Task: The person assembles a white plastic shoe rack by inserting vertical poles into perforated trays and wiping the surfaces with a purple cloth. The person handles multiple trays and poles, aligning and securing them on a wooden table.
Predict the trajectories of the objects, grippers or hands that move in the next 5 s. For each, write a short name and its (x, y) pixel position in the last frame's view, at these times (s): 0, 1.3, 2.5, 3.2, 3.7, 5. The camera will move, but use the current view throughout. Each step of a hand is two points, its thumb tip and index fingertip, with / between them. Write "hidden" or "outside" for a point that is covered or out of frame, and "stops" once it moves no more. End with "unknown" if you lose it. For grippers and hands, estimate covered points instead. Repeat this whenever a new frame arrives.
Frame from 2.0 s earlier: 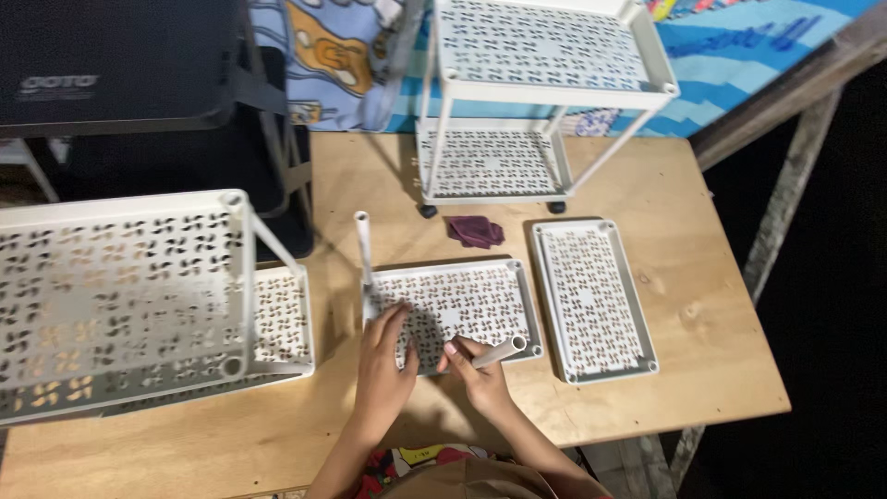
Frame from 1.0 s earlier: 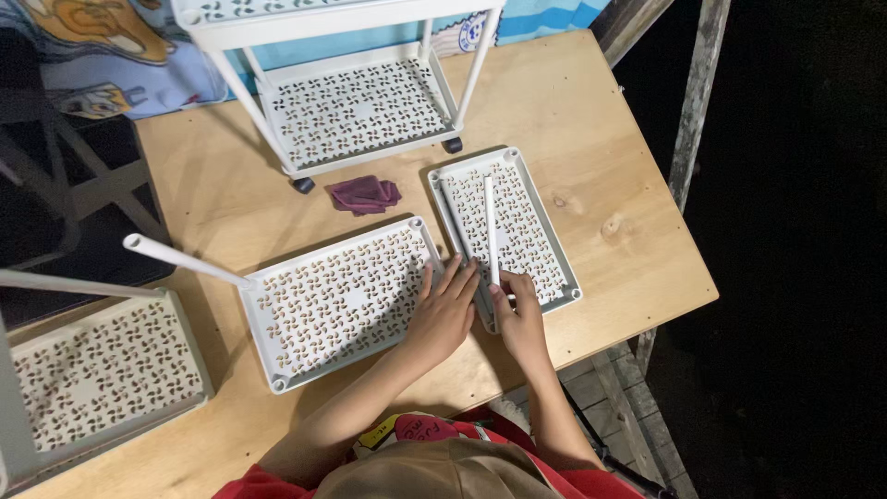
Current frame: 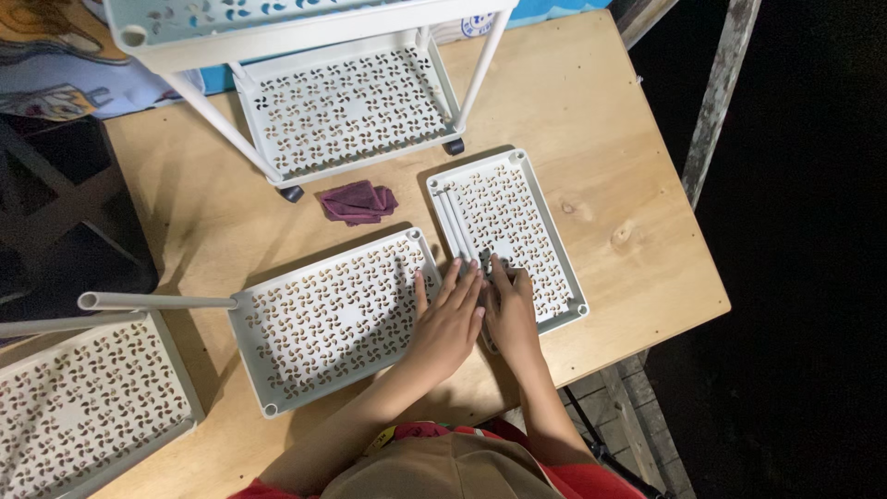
white plastic pole: (464, 243) (460, 272) stops
white plastic pole: (161, 301) (161, 301) (223, 297) (234, 317) (257, 309) (478, 251)
left hand: (481, 309)/(476, 274) (238, 371)/(201, 338) (255, 344)/(241, 329) (257, 355)/(239, 333) (242, 347)/(198, 319) (467, 332)/(475, 289)
right hand: (490, 288)/(495, 256) (257, 365)/(234, 327) (199, 294)/(222, 316) (196, 316)/(231, 334) (220, 315)/(236, 338) (490, 292)/(499, 281)

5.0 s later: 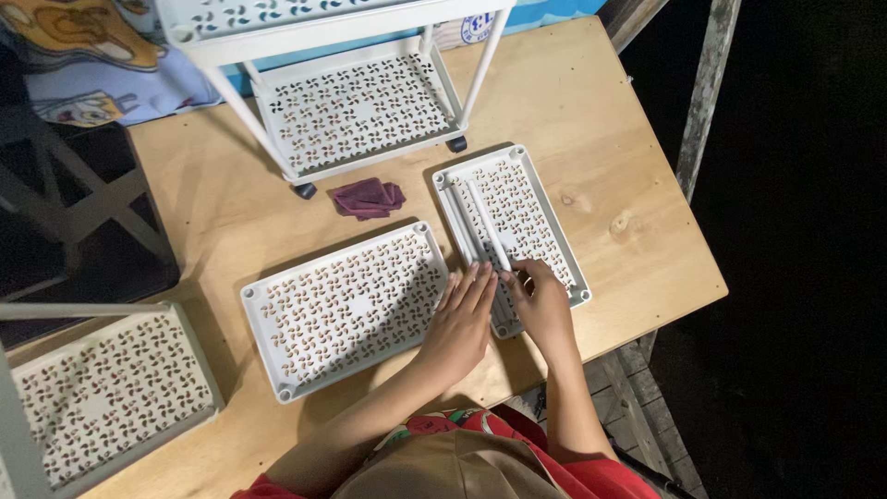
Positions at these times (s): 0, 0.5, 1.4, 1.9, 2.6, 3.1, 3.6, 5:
purple cloth: (366, 198) (366, 198) (360, 192) (364, 215) (359, 317) (322, 330) (347, 345) (296, 314)
left hand: (485, 315)/(491, 273) (473, 283)/(476, 244) (369, 236)/(351, 204) (365, 230)/(348, 205) (356, 313)/(348, 304) (329, 318)/(333, 305) (329, 340)/(318, 327) (270, 350)/(245, 315)
right hand: (506, 276)/(514, 266) (493, 257)/(502, 244) (379, 230)/(363, 199) (375, 220)/(364, 211) (362, 274)/(362, 262) (340, 366)/(328, 324) (352, 324)/(346, 329) (315, 343)/(278, 322)

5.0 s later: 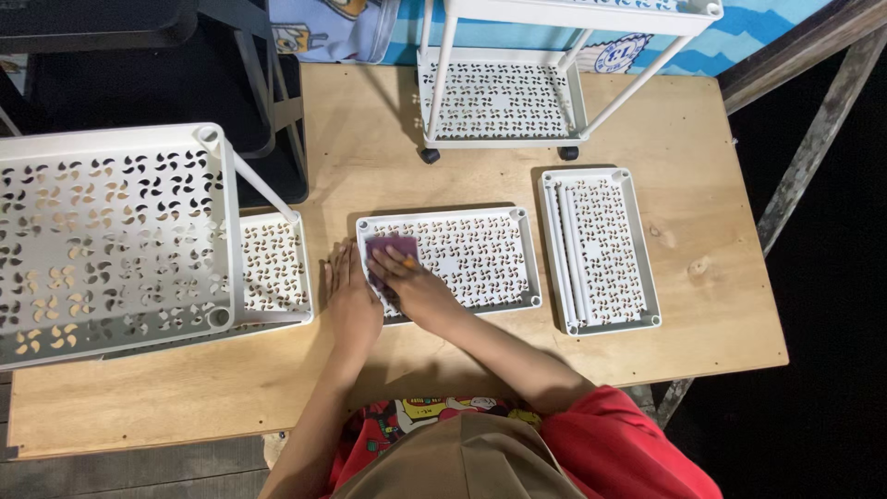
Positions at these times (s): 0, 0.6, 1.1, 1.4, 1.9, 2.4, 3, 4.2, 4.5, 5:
purple cloth: (391, 258) (472, 230) (441, 231) (455, 231) (385, 223) (378, 224) (459, 217) (522, 228) (527, 258) (526, 256)
left hand: (363, 282)/(353, 243) (361, 285)/(351, 240) (361, 287)/(351, 241) (359, 284)/(349, 240) (364, 252)/(351, 227) (363, 243)/(357, 230) (362, 246)/(359, 229) (478, 323)/(467, 267) stops
right hand: (397, 290)/(373, 261) (485, 261)/(455, 231) (462, 261)/(424, 237) (471, 265)/(436, 232) (391, 256)/(376, 226) (383, 231)/(373, 207) (461, 224)/(450, 202) (533, 258)/(522, 226) (535, 284)/(525, 258) (535, 280)/(524, 254)

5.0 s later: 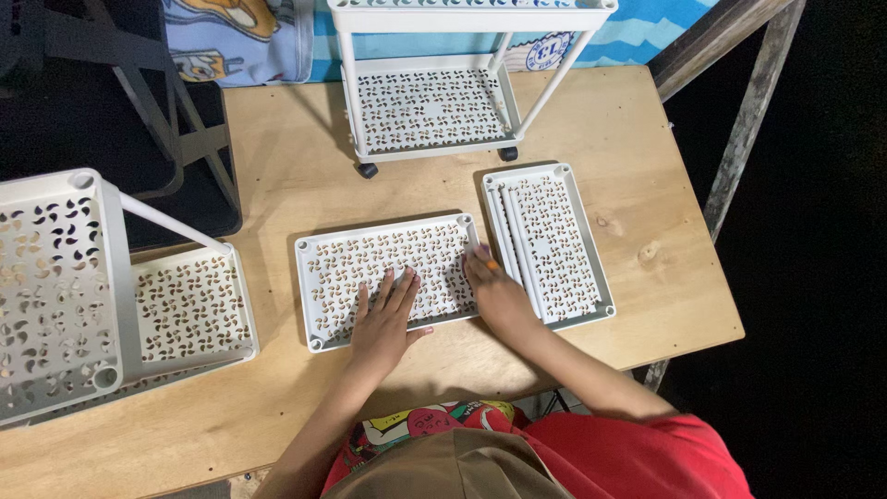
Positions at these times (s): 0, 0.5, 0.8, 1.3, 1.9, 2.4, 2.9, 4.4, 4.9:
purple cloth: (474, 261) (464, 296) (462, 296) (403, 314) (386, 327) (333, 332) (373, 339) (331, 296) (348, 301)
left hand: (435, 332)/(417, 279) (423, 321)/(399, 266) (314, 319)/(300, 289) (315, 321)/(305, 292) (315, 323)/(304, 291) (315, 323)/(305, 295) (312, 326)/(303, 296) (305, 323)/(313, 299) (303, 326)/(308, 299)
right hand: (486, 283)/(472, 259) (472, 317)/(458, 292) (462, 315)/(459, 301) (396, 334)/(395, 324) (386, 344)/(383, 328) (344, 358)/(334, 341) (378, 351)/(364, 328) (345, 310)/(326, 294) (364, 318)/(343, 306)

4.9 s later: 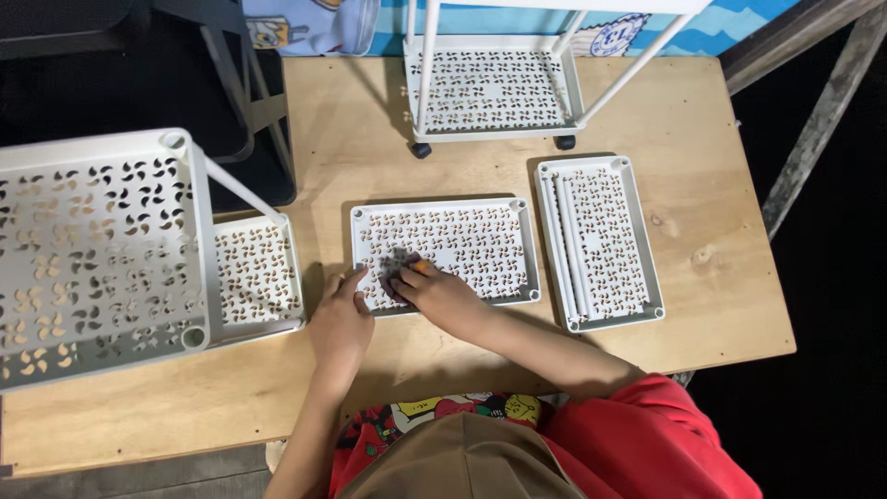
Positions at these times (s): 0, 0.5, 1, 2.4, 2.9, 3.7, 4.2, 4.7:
purple cloth: (402, 276) (409, 244) (429, 226) (488, 217) (531, 236) (601, 204) (539, 245) (542, 214)
white perforated tray: (445, 255) (445, 255) (445, 255) (445, 255) (445, 255) (450, 230) (503, 244) (473, 245)
left hand: (358, 296)/(364, 270) (362, 308)/(370, 262) (369, 294)/(386, 256) (371, 295)/(391, 256) (394, 291)/(399, 259) (470, 287)/(490, 270) (440, 253)/(446, 235) (394, 240)/(409, 223)
right hand: (417, 295)/(397, 280) (419, 262)/(408, 244) (440, 241)/(425, 221) (508, 233)/(491, 208) (539, 253)/(532, 228) (600, 221)/(604, 192) (557, 277)/(538, 241) (546, 247)/(528, 199)

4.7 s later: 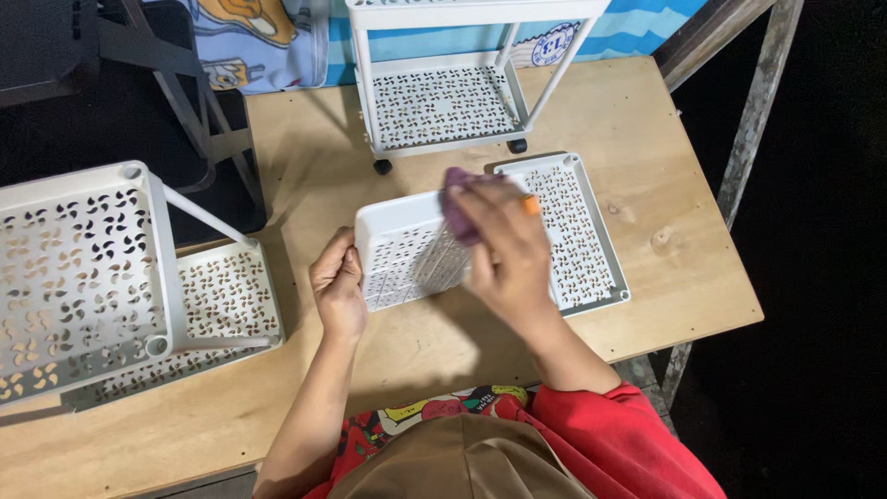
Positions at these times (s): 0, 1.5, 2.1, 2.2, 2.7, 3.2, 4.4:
purple cloth: (468, 204) (490, 197) (415, 319) (419, 318) (445, 305) (430, 287) (411, 236)
white perforated tray: (432, 247) (417, 253) (414, 218) (417, 224) (431, 219) (396, 225) (416, 245)
left hand: (353, 249)/(366, 232) (368, 303)/(354, 275) (431, 330)/(420, 314) (434, 332)/(424, 317) (441, 341)/(395, 282) (465, 327)/(417, 261) (448, 343)/(414, 270)
right hand: (480, 234)/(451, 191) (492, 218)/(477, 168) (445, 328)/(395, 335) (449, 326)/(400, 334) (476, 309)/(439, 319) (464, 296)/(429, 283) (438, 251)/(410, 214)

